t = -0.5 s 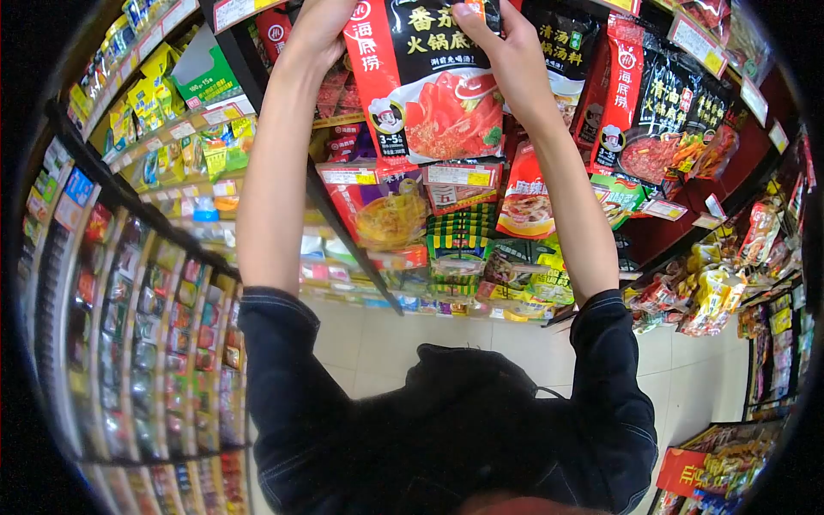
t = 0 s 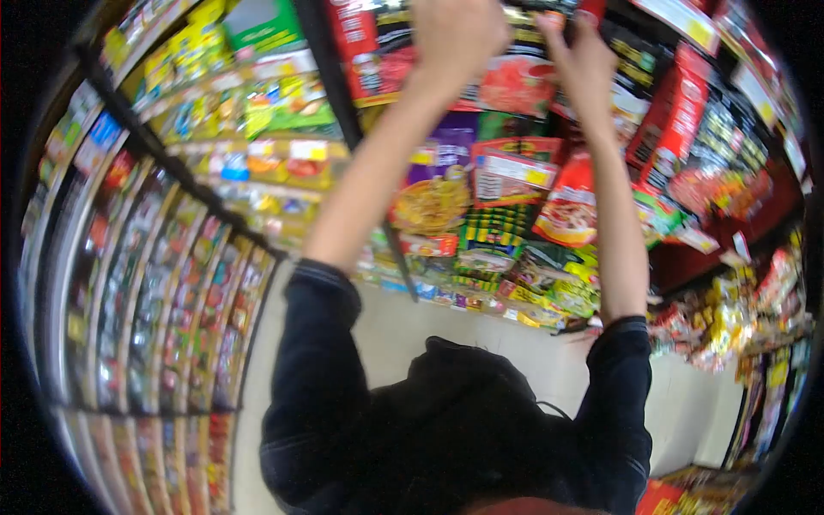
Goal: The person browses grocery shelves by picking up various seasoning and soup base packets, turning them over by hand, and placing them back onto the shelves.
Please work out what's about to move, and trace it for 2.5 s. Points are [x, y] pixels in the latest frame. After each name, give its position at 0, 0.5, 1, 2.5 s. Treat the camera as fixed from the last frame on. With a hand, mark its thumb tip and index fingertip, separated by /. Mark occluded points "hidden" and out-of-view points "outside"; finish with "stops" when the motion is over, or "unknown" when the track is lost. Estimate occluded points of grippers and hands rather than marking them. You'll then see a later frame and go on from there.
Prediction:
red and black tomato hot pot base packet: [505, 67] hidden hidden [699, 176]
red seasoning packet with blue-bordered label: [512, 173] [512, 173] [521, 190] [722, 280]
left hand: outside [460, 242]/[450, 225] [504, 182]/[487, 171] [700, 239]/[699, 230]
right hand: [543, 32]/[565, 19] [531, 267]/[524, 263] [542, 322]/[537, 316] [713, 259]/[710, 254]

